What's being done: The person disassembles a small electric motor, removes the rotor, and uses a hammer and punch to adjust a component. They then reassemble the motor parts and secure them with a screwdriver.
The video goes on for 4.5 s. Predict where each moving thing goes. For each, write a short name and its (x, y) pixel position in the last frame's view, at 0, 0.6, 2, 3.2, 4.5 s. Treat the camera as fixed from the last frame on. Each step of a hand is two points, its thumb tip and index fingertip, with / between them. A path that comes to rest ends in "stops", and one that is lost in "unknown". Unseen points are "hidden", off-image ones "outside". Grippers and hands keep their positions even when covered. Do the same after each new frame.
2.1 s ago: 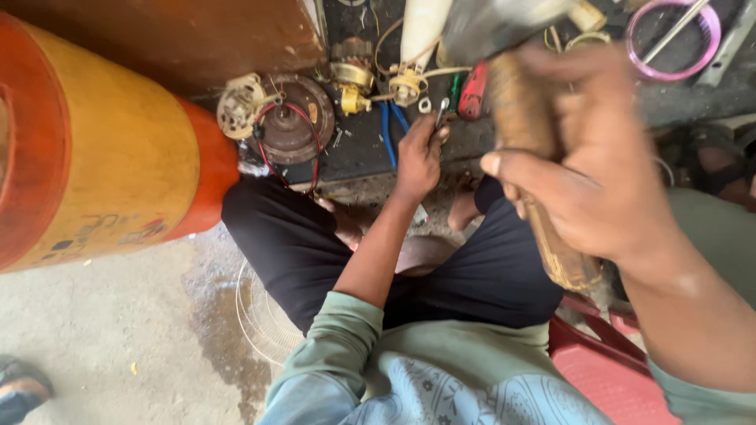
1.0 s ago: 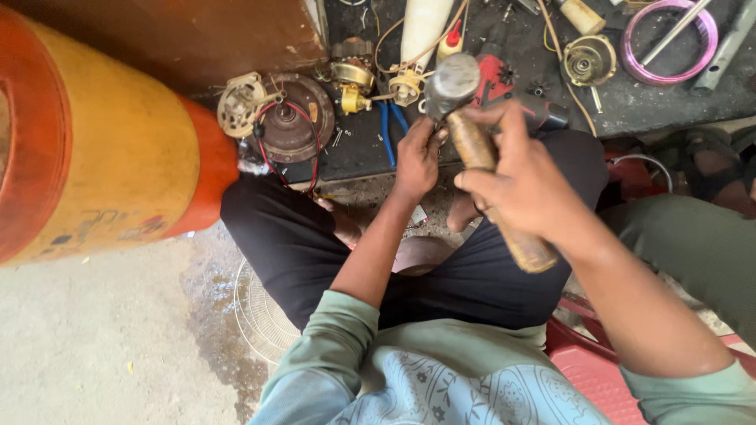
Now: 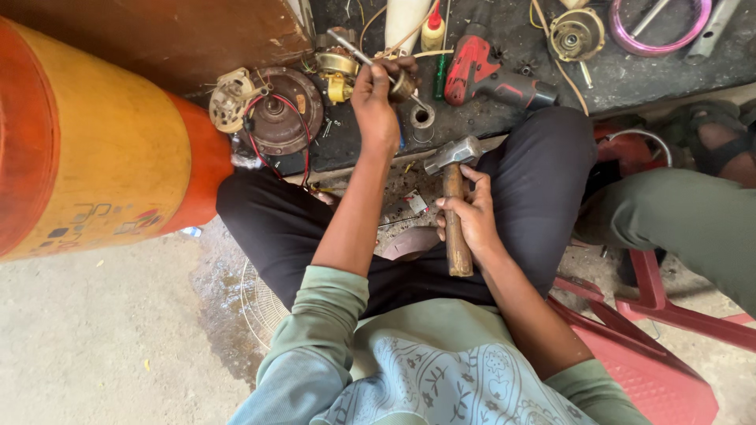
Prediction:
wooden-handled hammer: (455, 195) (455, 196) (519, 75) hidden hidden
motor rotor with steel shaft: (399, 83) (398, 94) (426, 105) (368, 115) (372, 127)
left hand: (375, 65)/(393, 70) (381, 74)/(399, 80) (430, 105)/(435, 94) (338, 105)/(355, 103) (338, 107)/(360, 113)
right hand: (443, 203)/(463, 169) (443, 201)/(462, 169) (492, 88)/(526, 1) (467, 33)/(468, 13) (443, 212)/(390, 139)

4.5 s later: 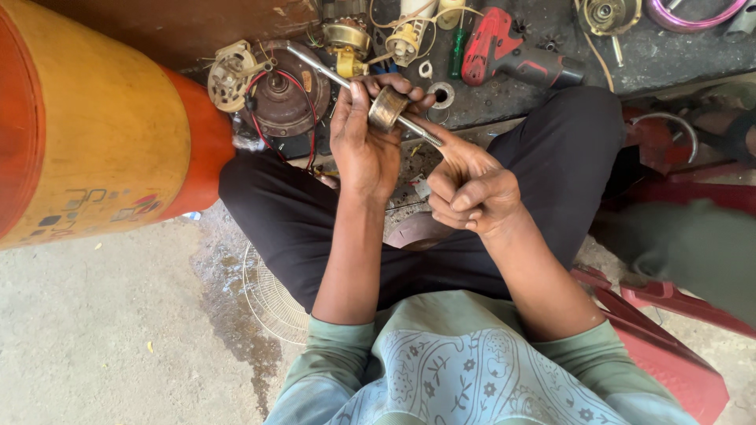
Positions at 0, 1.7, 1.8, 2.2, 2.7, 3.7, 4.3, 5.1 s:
wooden-handled hammer: hidden hidden hidden (543, 94) (492, 100) outside hidden hidden
motor rotor with steel shaft: (386, 107) (446, 102) (445, 102) (443, 100) (441, 99) (439, 101) (389, 105) (385, 109)
left hand: (351, 84)/(374, 92) (468, 112)/(451, 84) (469, 113)/(453, 87) (464, 113)/(453, 91) (466, 114)/(454, 87) (475, 111)/(453, 89) (363, 111)/(408, 99) (366, 111)/(407, 109)

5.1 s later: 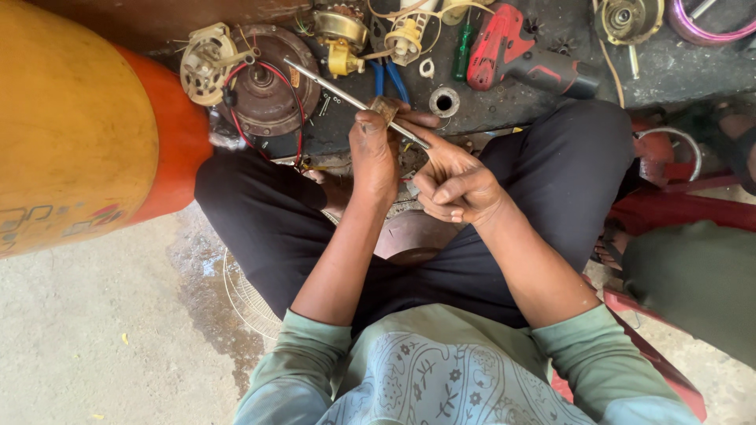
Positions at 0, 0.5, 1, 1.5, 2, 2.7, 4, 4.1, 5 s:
motor rotor with steel shaft: (382, 112) (380, 113) (361, 113) (375, 106) (375, 107) (377, 106) (392, 147) (393, 148) (400, 149)
small black washer: hidden hidden hidden hidden hidden hidden (480, 95) (479, 98) (462, 112)
left hand: (360, 116)/(405, 110) (361, 117)/(405, 110) (336, 100)/(379, 108) (379, 94)/(389, 84) (382, 95)/(392, 87) (380, 93)/(394, 87) (389, 162)/(391, 137) stops
right hand: (441, 195)/(394, 124) (442, 196)/(394, 124) (433, 156)/(433, 117) (572, 38)/(584, 29) (558, 48)/(570, 33) (579, 27)/(593, 20) (505, 91)/(499, 80) (502, 95)/(493, 84) (476, 114)/(469, 98)

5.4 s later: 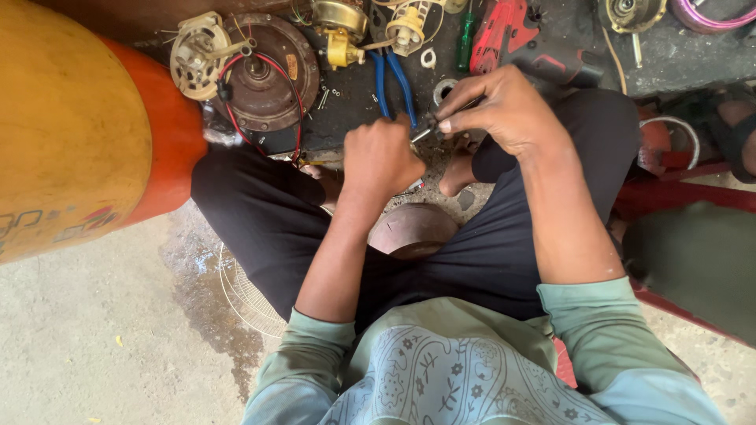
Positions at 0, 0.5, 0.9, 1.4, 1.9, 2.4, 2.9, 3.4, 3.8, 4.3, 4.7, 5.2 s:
motor rotor with steel shaft: (409, 143) (403, 138) (403, 138) (403, 138) (400, 139) (398, 141) (395, 140) (392, 138) (389, 130) (377, 124) stops
small black washer: (432, 125) (427, 118) (428, 119) (426, 118) (424, 119) (424, 124) (420, 124) (416, 119) (413, 110) (404, 104) (406, 106) (407, 110)
small black spacer sleeve: hidden hidden (485, 77) (481, 75) (478, 78) (482, 88) (474, 92) (464, 90) (464, 74) (461, 67) (451, 83) (445, 91)
left hand: (401, 148)/(398, 133) (392, 145)/(392, 130) (394, 147)/(394, 129) (395, 148)/(393, 130) (394, 147)/(392, 129) (393, 151)/(390, 132) (390, 149)/(388, 128) (384, 144)/(382, 127) (386, 139)/(381, 117) (380, 131)/(369, 114) (364, 129)/(366, 113) (361, 134)/(367, 111)
right hand: (451, 129)/(442, 112) (493, 83)/(496, 53) (495, 76)/(491, 66) (489, 72)/(490, 59) (483, 81)/(486, 67) (490, 89)/(487, 77) (481, 94)/(478, 80) (473, 92)/(463, 79) (474, 76)/(471, 61) (473, 67)/(471, 52) (464, 81)/(463, 73) (452, 87)/(449, 83)

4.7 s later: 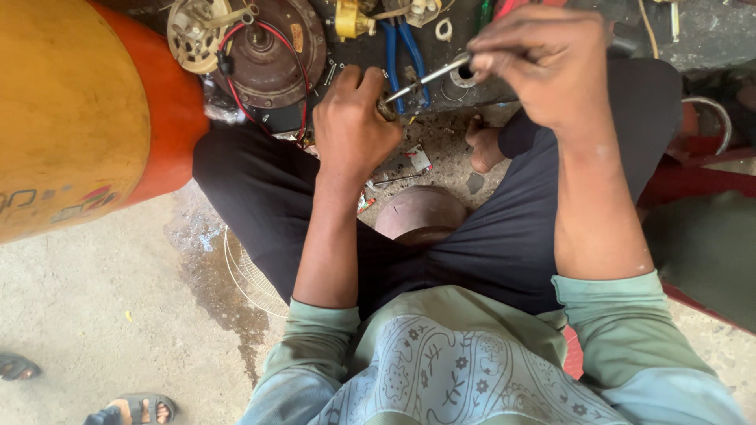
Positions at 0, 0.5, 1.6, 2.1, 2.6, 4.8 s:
motor rotor with steel shaft: (384, 105) (386, 105) (390, 104) (401, 108) (397, 99) (357, 55)
small black spacer sleeve: (469, 57) (461, 66) (458, 82) hidden hidden (339, 58)
left hand: (373, 107)/(376, 89) (370, 113)/(377, 87) (382, 108)/(386, 86) (401, 116)/(396, 88) (382, 106)/(384, 85) (350, 58)/(372, 28)
right hand: (483, 55)/(482, 46) (468, 62)/(466, 57) (460, 87)/(456, 74) (433, 109)/(426, 93) (445, 89)/(448, 61) unknown

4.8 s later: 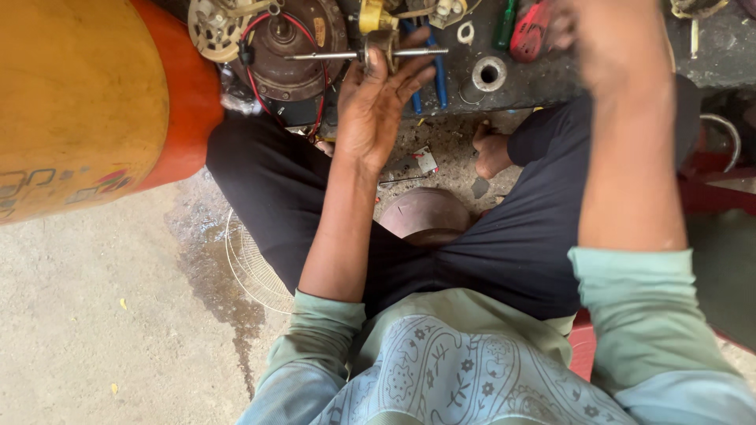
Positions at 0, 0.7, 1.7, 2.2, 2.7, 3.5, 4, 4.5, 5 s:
motor rotor with steel shaft: (379, 53) (385, 57) (381, 53) (381, 54) (391, 60) (404, 63) (382, 54) stops
small black spacer sleeve: (360, 54) (366, 59) (361, 54) (361, 54) (371, 56) (384, 59) hidden hidden hidden
left hand: (373, 55)/(395, 27) (388, 59)/(398, 34) (376, 51)/(388, 34) (379, 50)/(393, 34) (397, 59)/(398, 43) (410, 66)/(409, 55) (382, 48)/(394, 41) stops

